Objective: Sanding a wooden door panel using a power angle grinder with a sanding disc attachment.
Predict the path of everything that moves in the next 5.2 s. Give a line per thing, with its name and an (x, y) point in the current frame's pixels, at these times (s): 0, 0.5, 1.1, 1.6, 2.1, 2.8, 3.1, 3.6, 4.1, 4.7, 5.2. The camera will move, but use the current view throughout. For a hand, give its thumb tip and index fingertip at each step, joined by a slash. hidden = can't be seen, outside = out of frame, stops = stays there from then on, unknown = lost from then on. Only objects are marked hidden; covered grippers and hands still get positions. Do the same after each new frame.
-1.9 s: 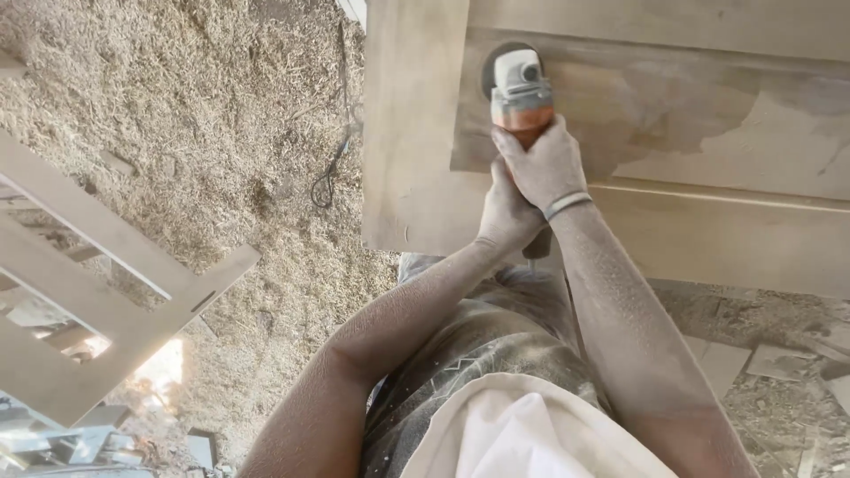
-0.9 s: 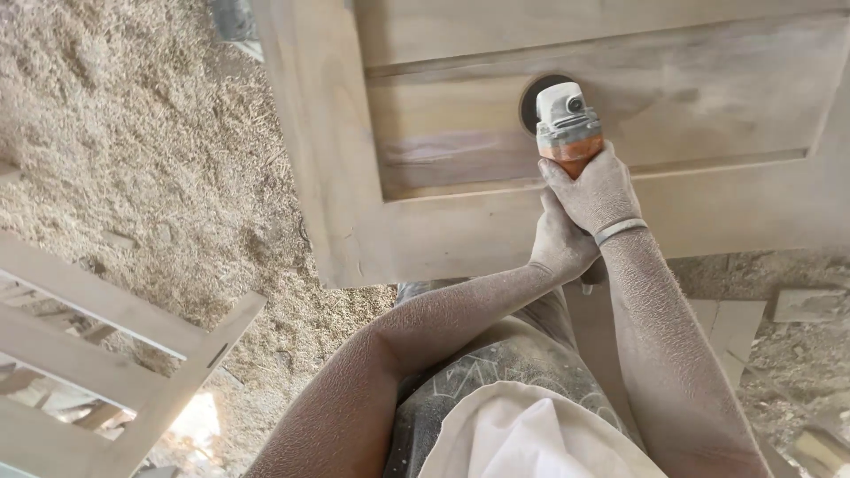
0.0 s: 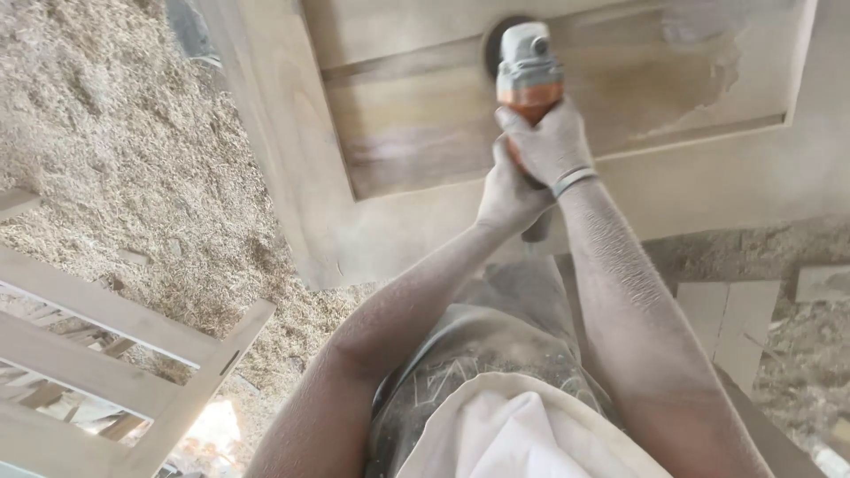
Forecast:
orange and grey angle grinder: (530, 93) (428, 147) (613, 122) (727, 78) (730, 70) (654, 79) (598, 104) (682, 131) (687, 163) (660, 141) (597, 177)
left hand: (563, 191)/(516, 141) (530, 209)/(477, 181) (664, 195)/(610, 173) (726, 186)/(686, 127) (720, 177)/(683, 115) (667, 182)/(625, 130) (637, 196)/(586, 156) (721, 229)/(665, 191) (706, 255)/(665, 208) (674, 235)/(637, 181) (666, 261)/(625, 216)
right hand: (505, 118)/(527, 103) (415, 178)/(451, 156) (582, 145)/(625, 133) (689, 93)/(716, 97) (698, 83)/(710, 85) (625, 97)/(631, 97) (570, 119)/(593, 121) (637, 145)/(676, 144) (649, 166)/(668, 178) (625, 146)/(648, 158) (576, 198)/(605, 191)

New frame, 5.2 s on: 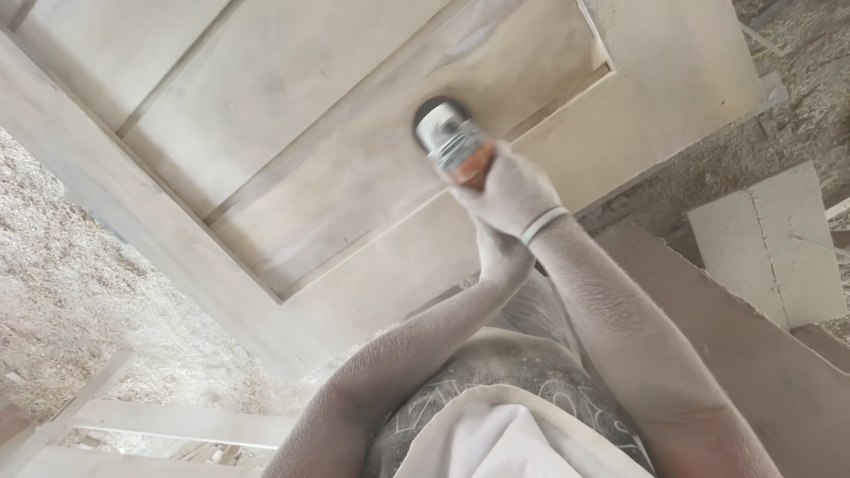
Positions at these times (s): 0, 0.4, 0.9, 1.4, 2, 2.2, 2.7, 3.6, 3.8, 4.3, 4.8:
orange and grey angle grinder: (464, 158) (560, 99) (520, 122) (425, 180) (578, 98) (564, 102) (491, 147) (382, 232) (360, 236) (273, 224) (240, 237)
left hand: (569, 211)/(516, 180) (591, 202)/(546, 152) (551, 219)/(509, 168) (508, 242)/(459, 207) (598, 205)/(559, 149) (586, 210)/(548, 150) (532, 237)/(489, 190) (434, 303)/(395, 265) (413, 303)/(377, 267) (323, 288)/(298, 258) (287, 293)/(268, 279)
right hand: (449, 188)/(486, 164) (520, 118)/(565, 120) (485, 142)/(522, 140) (408, 207)/(447, 190) (546, 115)/(580, 112) (534, 122)/(563, 117) (460, 167)/(498, 159) (358, 257)/(399, 236) (340, 262)/(379, 238) (259, 251)/(296, 222) (241, 262)/(271, 226)

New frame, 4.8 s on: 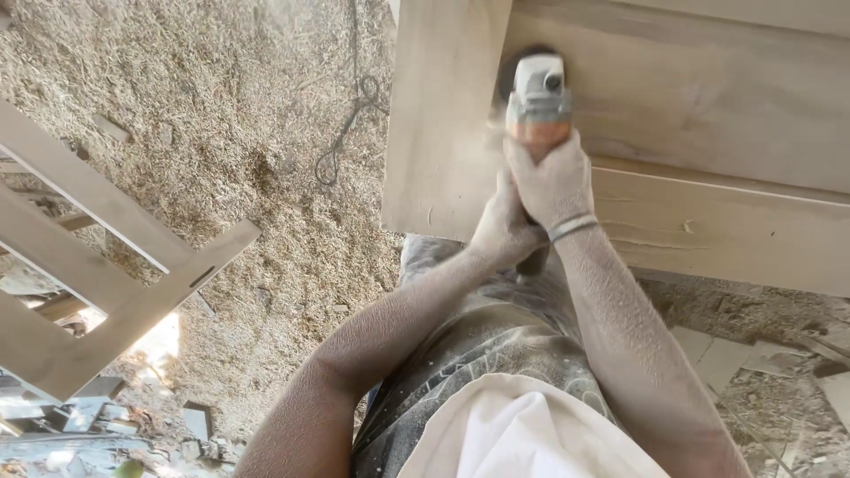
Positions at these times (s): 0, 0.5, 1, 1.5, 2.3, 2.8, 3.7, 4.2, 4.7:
orange and grey angle grinder: (539, 125) (552, 168) (610, 176) (553, 130) (544, 157) (654, 179) (759, 165) (611, 170) (732, 199)
left hand: (567, 228)/(530, 190) (599, 255)/(546, 217) (638, 275)/(594, 226) (567, 236)/(535, 182) (588, 252)/(539, 211) (671, 280)/(625, 224) (727, 271)/(702, 202) (636, 267)/(601, 216) (752, 300)/(713, 250)
right hand: (501, 144)/(545, 133) (518, 186)/(563, 181) (568, 188)/(609, 181) (512, 147)/(550, 141) (511, 174)/(558, 174) (613, 188)/(654, 192) (716, 172)/(725, 169) (574, 179)/(603, 178) (692, 208)/(727, 210)

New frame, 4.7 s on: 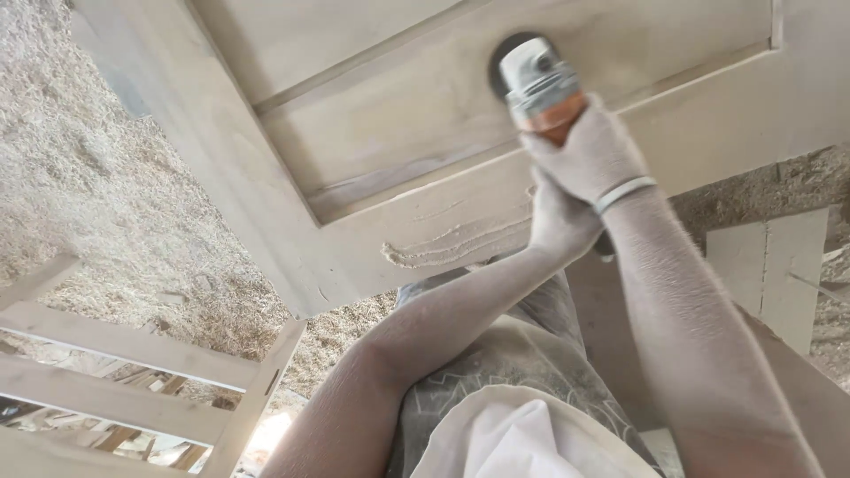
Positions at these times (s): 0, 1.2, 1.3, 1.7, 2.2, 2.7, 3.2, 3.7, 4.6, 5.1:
orange and grey angle grinder: (551, 109) (492, 118) (457, 149) (524, 152) (684, 96) (566, 135) (434, 200) (536, 164) (325, 201) (392, 188)
left hand: (623, 196)/(566, 166) (561, 207)/(506, 171) (557, 222)/(503, 185) (621, 223)/(563, 185) (697, 209)/(643, 151) (606, 232)/(555, 178) (521, 270)/(470, 231) (605, 252)/(547, 218) (392, 254)/(357, 238) (433, 273)/(397, 231)
right hand: (521, 139)/(565, 118) (460, 147)/(494, 128) (440, 177)/(476, 152) (499, 181)/(540, 157) (648, 119)/(667, 111) (529, 158)/(557, 150) (411, 228)/(446, 206) (503, 194)/(554, 168) (316, 230)/(351, 198) (382, 213)/(419, 187)

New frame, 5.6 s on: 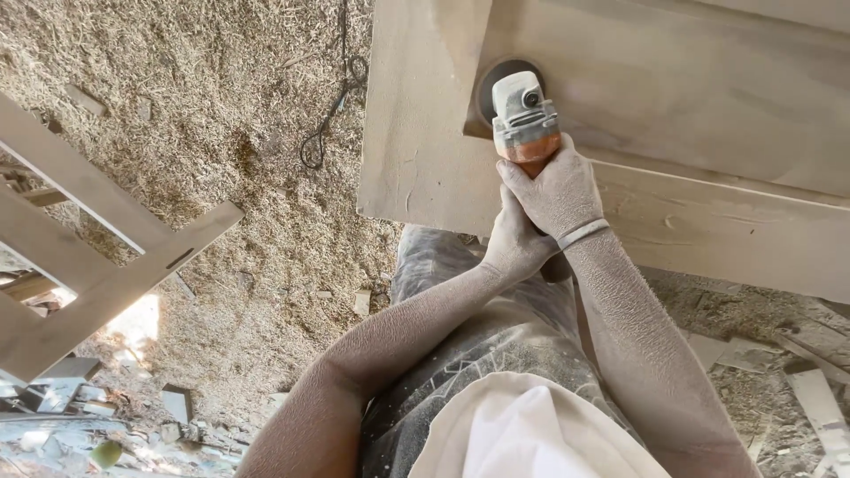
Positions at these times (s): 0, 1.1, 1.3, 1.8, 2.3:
orange and grey angle grinder: (529, 143) (638, 156) (620, 150) (647, 188) (745, 226)
left hand: (580, 232)/(531, 197) (649, 258)/(611, 201) (641, 251)/(604, 204) (699, 278)/(656, 229) (784, 315)/(729, 271)
right hand: (497, 161)/(541, 153) (592, 173)/(632, 168) (577, 171)/(617, 163) (621, 208)/(658, 198) (704, 238)/(739, 234)

